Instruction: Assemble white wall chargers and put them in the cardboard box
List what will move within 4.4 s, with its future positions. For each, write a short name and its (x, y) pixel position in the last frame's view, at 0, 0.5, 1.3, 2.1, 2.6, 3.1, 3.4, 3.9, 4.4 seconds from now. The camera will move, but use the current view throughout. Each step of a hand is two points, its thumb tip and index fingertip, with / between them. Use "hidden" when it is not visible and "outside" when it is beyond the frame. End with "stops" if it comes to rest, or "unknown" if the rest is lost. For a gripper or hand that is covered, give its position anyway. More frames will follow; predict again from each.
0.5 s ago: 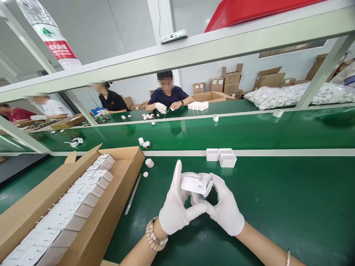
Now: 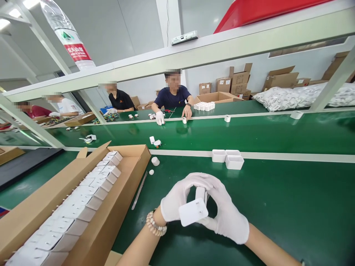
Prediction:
circuit board with plug cap: (195, 208) (183, 178) (193, 201) (195, 205) (195, 205) (197, 202) (198, 200) (205, 206) (206, 207)
left hand: (212, 223)/(214, 190) (190, 181)/(190, 165) (206, 214)/(205, 184) (205, 214)/(207, 188) (200, 204)/(202, 187) unknown
right hand: (195, 216)/(196, 183) (200, 203)/(204, 184) (201, 204)/(197, 181) (202, 204)/(197, 181) (201, 204)/(198, 183) (202, 205)/(197, 183) (201, 202)/(199, 182) (210, 188)/(202, 176) (203, 190)/(196, 181)

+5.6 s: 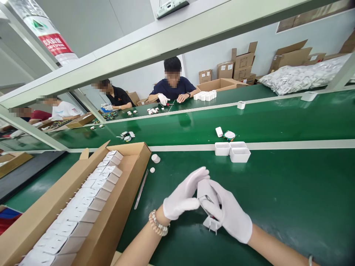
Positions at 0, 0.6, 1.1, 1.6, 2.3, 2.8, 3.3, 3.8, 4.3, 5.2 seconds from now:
white charger shell: (206, 203) (205, 200) (204, 196) (204, 197) (203, 198) (204, 200) (212, 188) (210, 188) (209, 183) (212, 198)
circuit board with plug cap: (211, 217) (209, 215) (209, 214) (210, 216) (206, 213) (203, 215) (207, 197) (201, 193) (183, 181) (172, 173)
left hand: (204, 210)/(206, 171) (219, 207)/(213, 183) (213, 198)/(213, 181) (215, 195)/(212, 182) (213, 192)/(210, 183) (201, 186)/(210, 175) (196, 193)/(206, 181) (207, 197)/(204, 197) (177, 177)/(172, 182) (168, 169)/(163, 174)
right hand: (202, 199)/(201, 188) (204, 202)/(200, 194) (201, 196)/(202, 194) (201, 195)/(202, 196) (200, 193)/(198, 195) (212, 197)/(196, 186) (205, 201)/(207, 176) (205, 196)/(201, 183) (206, 193)/(208, 174) (211, 209)/(210, 179)

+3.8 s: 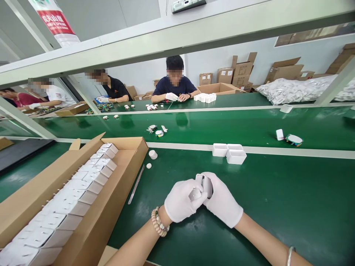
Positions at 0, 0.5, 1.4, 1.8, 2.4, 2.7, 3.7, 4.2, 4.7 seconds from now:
white charger shell: (207, 186) (206, 182) (213, 194) (215, 192) (213, 189) (207, 183) (201, 182) stops
circuit board with plug cap: (199, 191) (182, 177) (173, 169) (176, 170) (178, 173) (180, 174) (171, 172) stops
circuit board with plug cap: (160, 132) (160, 132) (160, 132) (160, 132) (160, 132) (160, 132) (182, 127) (179, 137) (183, 151)
left hand: (205, 194)/(202, 194) (178, 173)/(172, 178) (168, 164)/(163, 169) (172, 165)/(167, 170) (175, 167)/(169, 172) (177, 170)/(171, 174) (167, 168)/(162, 171) (162, 167)/(159, 173) (162, 169)/(160, 172)
right hand: (202, 193)/(199, 180) (202, 191)/(205, 172) (210, 205)/(210, 176) (212, 203)/(216, 176) (209, 195)/(212, 173) (208, 193)/(207, 173) (191, 134)/(192, 128) (180, 135)/(182, 131) (173, 171)/(169, 165)

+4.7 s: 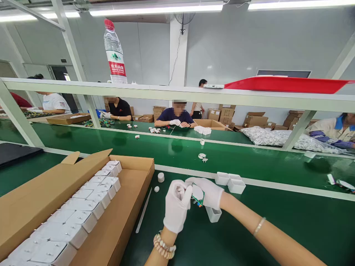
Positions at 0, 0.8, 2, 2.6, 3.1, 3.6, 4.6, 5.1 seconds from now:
white charger shell: (214, 213) (214, 213) (218, 209) (215, 216) (215, 217) (221, 214) (227, 217) (228, 220)
circuit board with plug cap: (211, 172) (247, 212) (224, 190) (225, 190) (225, 193) (241, 201) (255, 214) (253, 209)
left hand: (191, 187)/(186, 190) (234, 243)/(221, 190) (201, 189)/(208, 189) (209, 193)/(207, 188) (217, 202)/(209, 190) (227, 225)/(219, 195) (236, 233)/(237, 229) (234, 235)/(223, 204)
right hand: (191, 193)/(187, 186) (232, 229)/(225, 201) (217, 220)/(214, 198) (215, 227)/(212, 204) (214, 228)/(213, 204) (219, 220)/(219, 200) (222, 221)/(225, 200) (222, 227)/(224, 204)

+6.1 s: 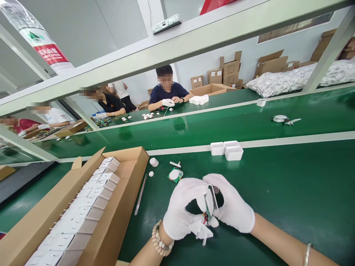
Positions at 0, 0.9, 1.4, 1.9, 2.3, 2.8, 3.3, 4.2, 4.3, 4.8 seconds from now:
white charger shell: (212, 198) (211, 197) (211, 197) (211, 198) (210, 199) (209, 194) (207, 197) (208, 190) (209, 189) (215, 195)
circuit board with plug cap: (206, 211) (206, 212) (205, 211) (206, 210) (206, 210) (208, 202) (209, 206) (209, 203) (206, 201) (205, 198)
left hand: (215, 228)/(207, 192) (217, 227)/(210, 190) (217, 223)/(210, 189) (218, 224)/(211, 189) (217, 222)/(211, 189) (215, 212)/(210, 182) (218, 212)/(213, 186) (218, 209)/(202, 174) (216, 204)/(204, 174) (218, 218)/(213, 188)
right hand: (205, 207)/(204, 183) (205, 205)/(204, 182) (207, 206)/(203, 184) (209, 206)/(203, 183) (209, 206)/(202, 186) (206, 205)/(205, 181) (211, 186)/(200, 178) (209, 190)/(206, 176) (210, 189)/(209, 174) (209, 199)/(206, 191)

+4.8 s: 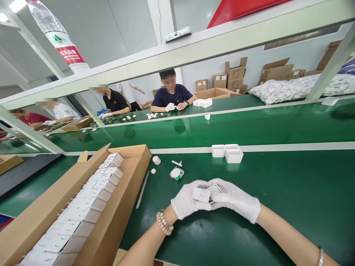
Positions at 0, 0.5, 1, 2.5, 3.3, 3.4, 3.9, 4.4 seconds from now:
white charger shell: (214, 192) (211, 195) (213, 199) (211, 189) (209, 191) (209, 192) (208, 191) (206, 189)
circuit board with plug cap: (204, 194) (205, 192) (207, 194) (205, 185) (202, 187) (202, 188) (202, 187) (204, 185)
left hand: (215, 213)/(212, 187) (201, 186)/(208, 179) (203, 187)/(210, 180) (224, 202)/(220, 188) (219, 198)/(217, 202) (220, 204)/(216, 204) (220, 197)/(218, 200) (220, 194)/(216, 190)
right hand: (208, 195)/(205, 188) (205, 201)/(204, 190) (202, 207)/(202, 192) (206, 197)/(205, 181) (205, 196)/(200, 184) (205, 201)/(200, 186) (206, 197)/(203, 185) (204, 190)/(200, 179)

